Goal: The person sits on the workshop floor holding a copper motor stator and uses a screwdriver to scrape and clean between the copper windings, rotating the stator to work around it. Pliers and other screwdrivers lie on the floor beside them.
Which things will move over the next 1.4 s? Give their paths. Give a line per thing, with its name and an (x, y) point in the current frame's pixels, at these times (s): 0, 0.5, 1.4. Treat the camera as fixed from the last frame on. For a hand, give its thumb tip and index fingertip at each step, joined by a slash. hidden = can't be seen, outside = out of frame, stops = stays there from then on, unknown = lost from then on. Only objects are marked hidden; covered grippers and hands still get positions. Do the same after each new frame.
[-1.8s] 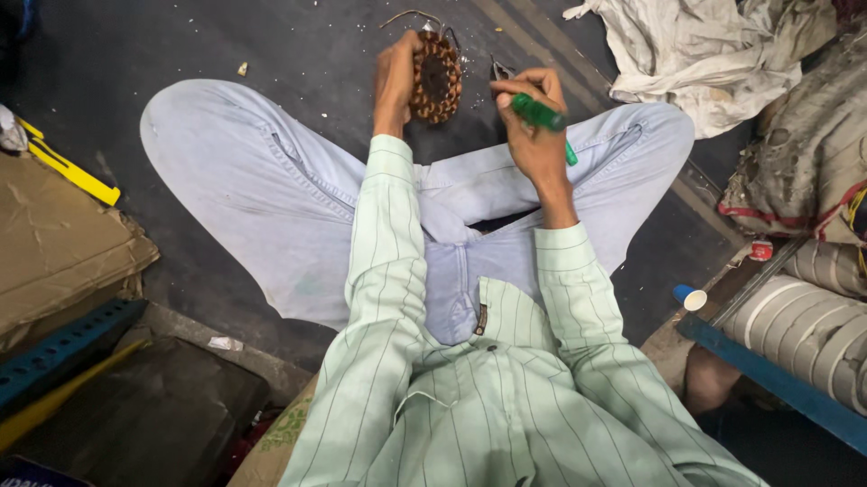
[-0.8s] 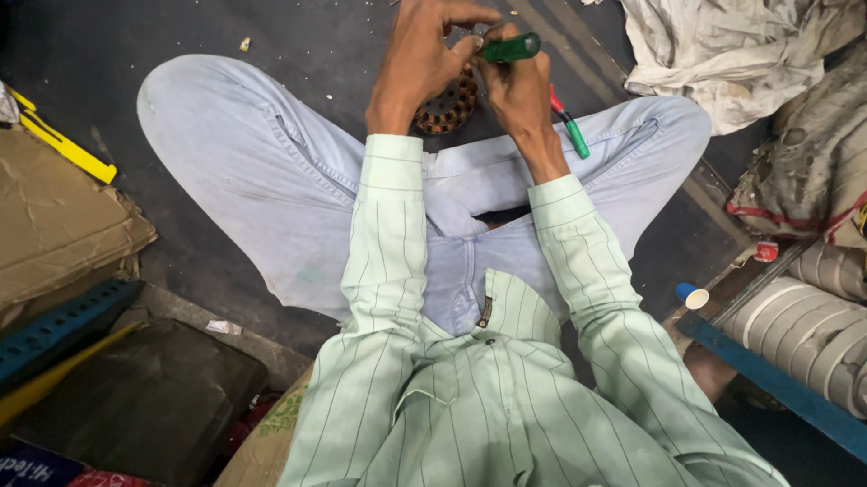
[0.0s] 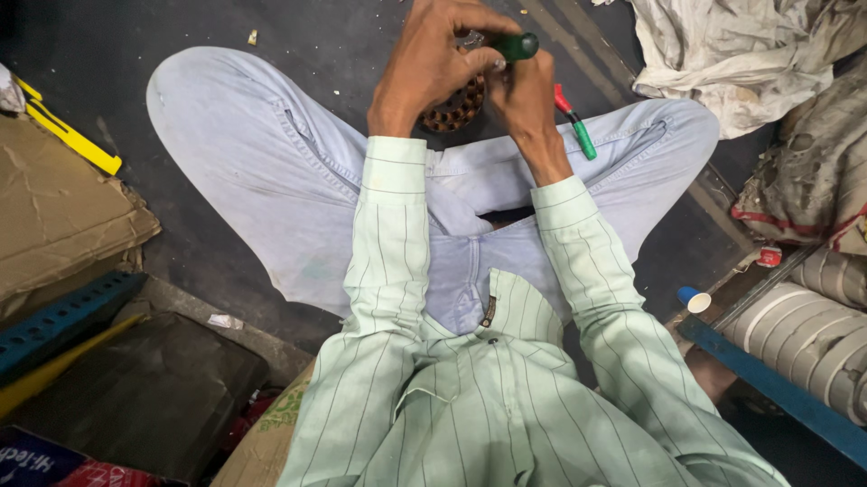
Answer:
right hand: (490, 59)/(488, 41) (491, 56)/(488, 31) (493, 54)/(489, 23)

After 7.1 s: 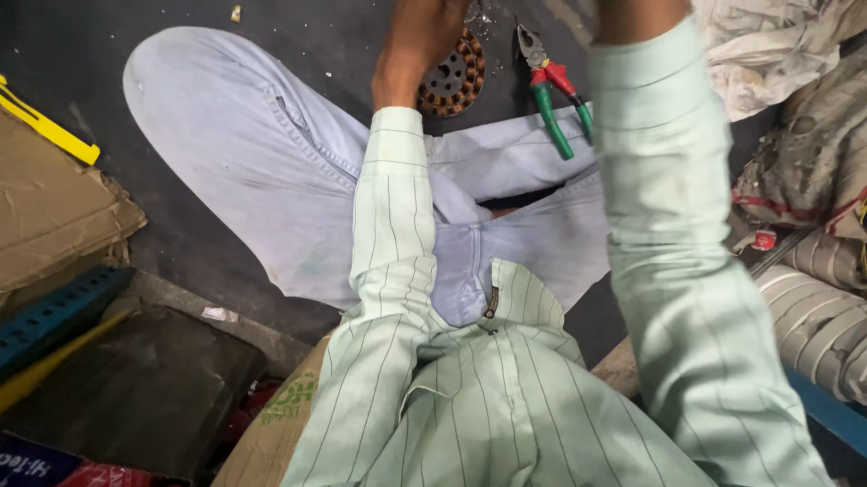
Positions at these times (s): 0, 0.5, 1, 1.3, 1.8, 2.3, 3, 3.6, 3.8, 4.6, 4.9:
copper-wound motor stator: hidden hidden (446, 75) (443, 74) (440, 64) (440, 53) (433, 44) (440, 60) (428, 48) (448, 62) (428, 56)
green and yellow screwdriver: hidden hidden hidden (514, 78) (526, 64) (536, 78) (536, 106) (542, 103) (463, 88) (552, 83) (503, 79)

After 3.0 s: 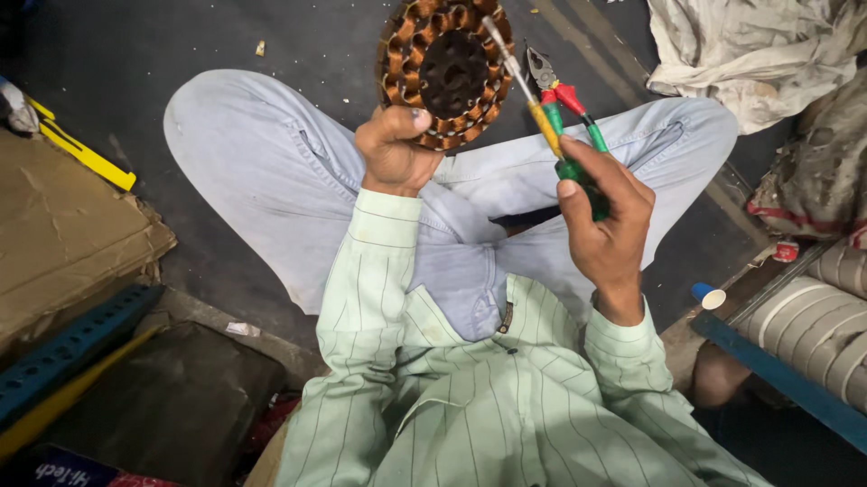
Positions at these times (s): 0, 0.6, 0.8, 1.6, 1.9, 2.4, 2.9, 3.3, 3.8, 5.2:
copper-wound motor stator: (446, 72) (453, 91) (441, 78) (460, 93) (441, 84) (450, 94) (480, 102) (471, 101) (443, 83) (445, 88)
green and yellow screwdriver: (546, 129) (552, 126) (475, 112) (561, 108) (513, 104) (536, 111) (583, 95) (565, 114) (581, 123) (499, 133)
left hand: (416, 121)/(441, 50) (427, 136)/(451, 10) (401, 112)/(420, 9) (443, 149)/(472, 28) (436, 123)/(445, 21) (427, 131)/(457, 22) (455, 126)/(495, 24) (444, 139)/(490, 35) (404, 97)/(439, 44) (412, 133)/(431, 34)
right hand: (564, 179)/(569, 144) (582, 172)/(572, 132) (492, 165)/(493, 130) (608, 165)/(590, 122) (542, 157)/(537, 119) (565, 159)/(561, 118) (604, 142)/(598, 97) (590, 163)/(589, 119) (583, 168)/(594, 129) (524, 172)/(509, 146)

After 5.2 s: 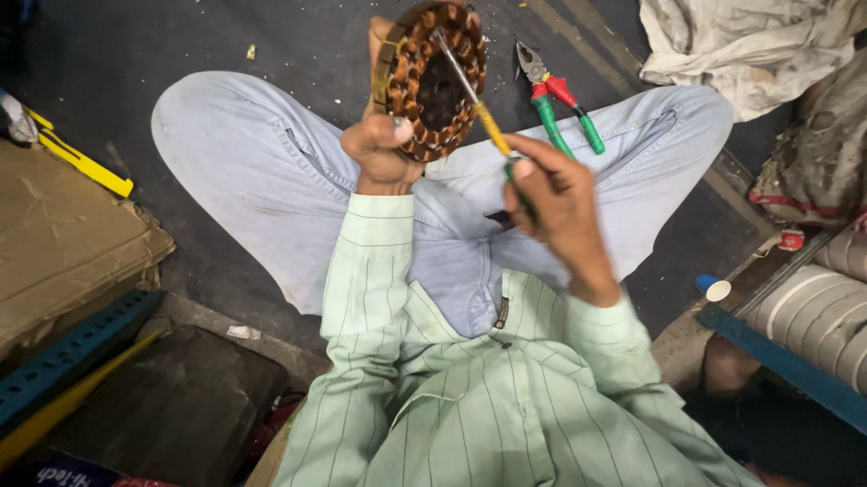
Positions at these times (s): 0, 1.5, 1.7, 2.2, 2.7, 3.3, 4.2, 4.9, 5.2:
copper-wound motor stator: (431, 81) (448, 83) (449, 74) (464, 87) (430, 78) (431, 77) (417, 79) stops
green and yellow screwdriver: (490, 127) (533, 39) (529, 40) (552, 46) (523, 62) (525, 122) (514, 102) (478, 112) (507, 103)
left hand: (401, 128)/(416, 28) (440, 128)/(434, 46) (457, 135)/(438, 51) (465, 136)/(457, 48) (390, 102)/(408, 29) (415, 119)/(416, 31) (404, 118)/(401, 43) (380, 108)/(381, 23) (399, 111)/(397, 39)
right hand: (516, 165)/(501, 140) (484, 43)/(491, 40) (481, 37)/(482, 39) (503, 48)/(510, 50) (499, 79)/(506, 69) (548, 158)/(545, 125) (543, 145)/(545, 114) (495, 151)/(499, 124) (530, 139)/(536, 113)

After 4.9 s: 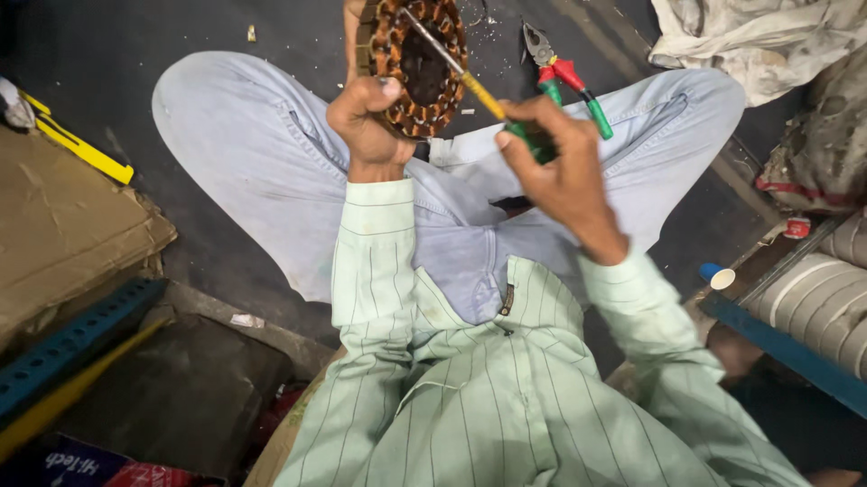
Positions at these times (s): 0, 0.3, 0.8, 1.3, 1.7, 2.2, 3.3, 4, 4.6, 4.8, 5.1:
copper-wound motor stator: (412, 64) (417, 61) (412, 66) (442, 68) (455, 58) (455, 77) (457, 107) (463, 95) (464, 105) (475, 101) (463, 90)
green and yellow screwdriver: (484, 96) (515, 85) (450, 107) (534, 29) (528, 18) (540, 41) (567, 65) (575, 72) (574, 57) (554, 59) (594, 66)
left hand: (384, 92)/(385, 3) (404, 95)/(402, 19) (376, 82)/(388, 2) (423, 105)/(431, 27) (465, 113)/(451, 31) (424, 103)/(443, 33) (415, 112)/(453, 62) (414, 105)/(489, 30) (427, 101)/(472, 57) (415, 102)/(490, 34) (417, 102)/(468, 32)
right hand: (501, 136)/(505, 108) (538, 122)/(544, 95) (454, 141)/(463, 127) (482, 47)/(484, 39) (484, 37)/(483, 38) (512, 62)/(522, 46) (608, 76)/(595, 58) (591, 94)/(599, 64) (654, 62)/(622, 48) (575, 73)/(568, 37) (555, 74)/(563, 57)

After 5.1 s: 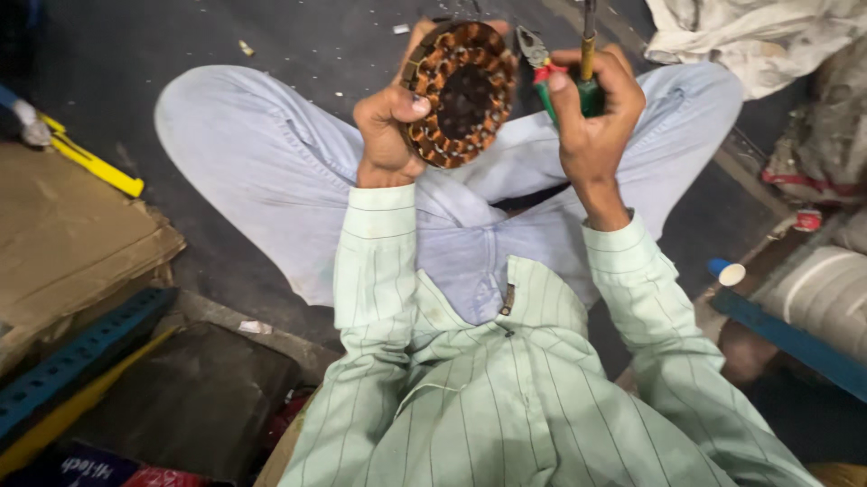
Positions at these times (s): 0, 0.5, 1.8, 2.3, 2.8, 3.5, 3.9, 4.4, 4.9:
copper-wound motor stator: (458, 93) (450, 78) (436, 66) (449, 75) (434, 73) (421, 73) (434, 75) (418, 74) (426, 78)
green and yellow screwdriver: (588, 65) (516, 34) (570, 41) (543, 83) (525, 92) (486, 115) (517, 104) (479, 116) (488, 114)
left hand: (413, 107)/(461, 37) (453, 123)/(451, 44) (374, 52)/(418, 23) (398, 64)/(446, 4) (440, 106)/(426, 3) (407, 99)/outside (421, 114)/(421, 7) (396, 105)/(397, 10) (409, 116)/(410, 3)
right hand: (549, 74)/(556, 57) (483, 53)/(486, 46) (538, 57)/(537, 39) (573, 119)/(566, 79) (559, 128)/(547, 100) (510, 139)/(495, 111) (550, 119)/(521, 103) (507, 132)/(483, 118) (516, 125)/(492, 116)

